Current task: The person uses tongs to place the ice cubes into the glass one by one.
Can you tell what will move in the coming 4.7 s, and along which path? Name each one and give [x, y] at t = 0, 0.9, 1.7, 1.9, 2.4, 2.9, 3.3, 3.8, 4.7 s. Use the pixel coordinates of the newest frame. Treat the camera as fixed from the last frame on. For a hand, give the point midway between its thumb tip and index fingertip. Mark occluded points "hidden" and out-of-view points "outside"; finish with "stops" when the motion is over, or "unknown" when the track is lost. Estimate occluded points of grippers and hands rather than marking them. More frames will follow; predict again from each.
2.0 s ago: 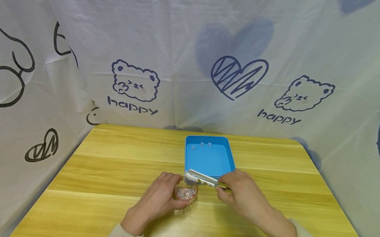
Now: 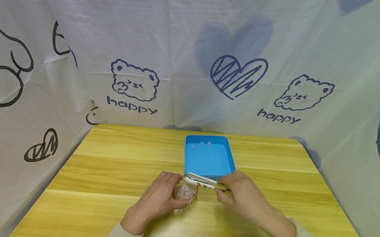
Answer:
white-tipped metal tongs: [207, 183] [217, 151] [208, 149] [204, 149] [202, 150] [203, 150] [204, 151] [209, 154] [211, 168]
clear ice cube: [193, 147] [193, 147] [193, 147] [193, 147] [193, 147] [194, 146] [195, 146] [199, 149] [196, 161]
right hand: [215, 185] [223, 157] [214, 153] [209, 154] [208, 155] [209, 156] [210, 156] [216, 160] [219, 173]

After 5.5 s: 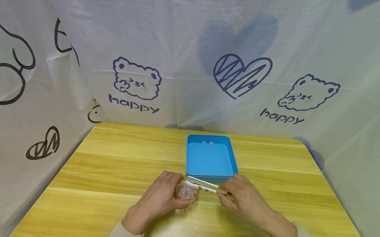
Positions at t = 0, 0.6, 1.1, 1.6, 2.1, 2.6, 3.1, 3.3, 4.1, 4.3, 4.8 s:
white-tipped metal tongs: [207, 186] [207, 187] [207, 187] [207, 186] [211, 178] [222, 154] [221, 148] [219, 148] [219, 148] [221, 149] [222, 154]
right hand: [216, 188] [215, 188] [215, 189] [214, 188] [218, 180] [228, 159] [226, 153] [224, 153] [224, 154] [226, 155] [228, 161]

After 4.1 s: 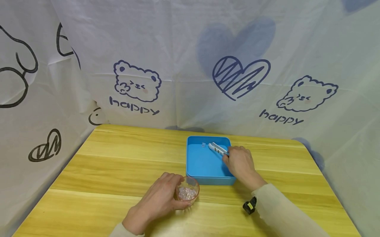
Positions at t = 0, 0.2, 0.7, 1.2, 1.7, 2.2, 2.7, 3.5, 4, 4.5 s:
white-tipped metal tongs: [219, 149] [220, 150] [222, 155] [215, 168] [209, 183] [209, 186] [209, 186] [209, 188] [208, 187] [210, 181]
clear ice cube: [211, 145] [212, 146] [210, 148] [199, 160] [189, 177] [189, 181] hidden hidden hidden hidden
right hand: [224, 155] [226, 156] [228, 162] [223, 172] [218, 186] [215, 188] [216, 188] [216, 189] [216, 189] [218, 184]

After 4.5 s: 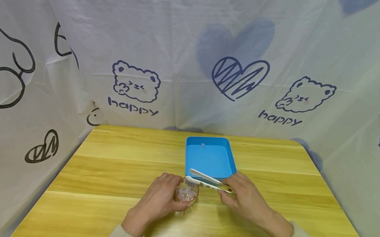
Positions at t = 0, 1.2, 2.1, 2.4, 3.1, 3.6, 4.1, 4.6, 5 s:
white-tipped metal tongs: [210, 182] [218, 150] [215, 149] [213, 149] [212, 150] [210, 150] [213, 154] [214, 161] [210, 174]
clear ice cube: [202, 145] [202, 145] [202, 145] [202, 145] [202, 145] [201, 146] [202, 149] [199, 155] [192, 166]
right hand: [218, 185] [223, 153] [220, 153] [218, 153] [217, 154] [216, 155] [219, 159] [220, 167] [219, 178]

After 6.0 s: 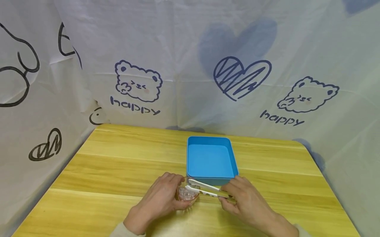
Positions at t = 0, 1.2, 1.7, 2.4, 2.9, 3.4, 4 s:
white-tipped metal tongs: [209, 189] [238, 162] [263, 162] [284, 164] stops
right hand: [216, 191] [242, 170] [264, 167] [280, 173] [276, 173] stops

